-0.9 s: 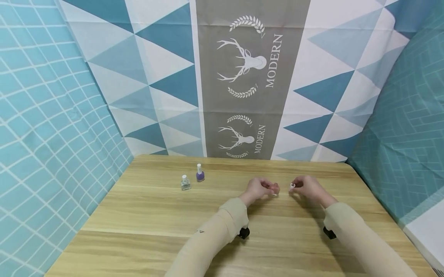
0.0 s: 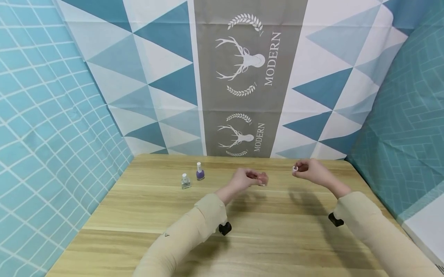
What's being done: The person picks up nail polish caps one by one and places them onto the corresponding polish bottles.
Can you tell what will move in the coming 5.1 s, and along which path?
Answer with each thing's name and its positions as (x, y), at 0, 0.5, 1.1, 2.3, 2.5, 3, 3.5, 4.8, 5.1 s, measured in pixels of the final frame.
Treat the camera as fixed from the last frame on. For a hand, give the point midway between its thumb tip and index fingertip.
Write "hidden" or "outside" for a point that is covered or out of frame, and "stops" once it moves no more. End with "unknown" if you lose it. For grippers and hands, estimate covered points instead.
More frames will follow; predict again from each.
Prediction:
pink nail polish bottle: (263, 179) (253, 172) (244, 172) (246, 198) (249, 202) (252, 204) stops
white nail polish cap with brush: (296, 168) (296, 156) (298, 146) (273, 181) (271, 185) (270, 192) (270, 194) (265, 197) (264, 196)
left hand: (259, 180) (248, 173) (239, 174) (240, 201) (243, 204) (246, 205) (247, 206) (250, 207) (251, 207)
right hand: (291, 173) (293, 161) (294, 152) (272, 184) (270, 188) (269, 194) (268, 195) (262, 197) (261, 196)

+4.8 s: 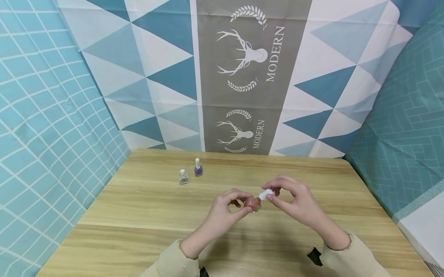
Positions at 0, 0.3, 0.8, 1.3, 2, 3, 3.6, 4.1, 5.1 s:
right hand: (262, 195) (261, 194) (260, 195) (259, 196) (258, 194) (255, 189) stops

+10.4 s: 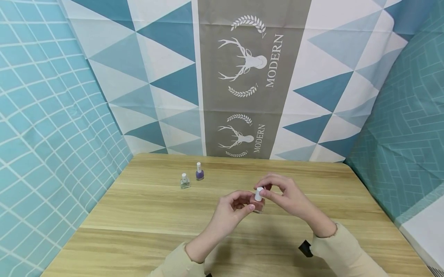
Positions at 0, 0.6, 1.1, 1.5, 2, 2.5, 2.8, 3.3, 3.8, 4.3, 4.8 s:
pink nail polish bottle: (257, 204) (258, 205) (257, 204) (257, 204) (257, 205) (255, 202) (255, 201) (254, 201) (242, 194) (225, 187) (214, 182)
white nail polish cap with brush: (259, 194) (260, 194) (259, 194) (259, 195) (259, 194) (257, 192) (256, 192) (255, 192) (242, 185) (224, 181) (214, 177)
left hand: (253, 203) (254, 205) (253, 203) (253, 203) (253, 204) (252, 203) (252, 203) (251, 203) (238, 194) (221, 188) (210, 182)
right hand: (255, 193) (255, 195) (253, 192) (254, 195) (254, 194) (251, 192) (250, 192) (249, 193) (257, 185) (271, 183) (277, 191)

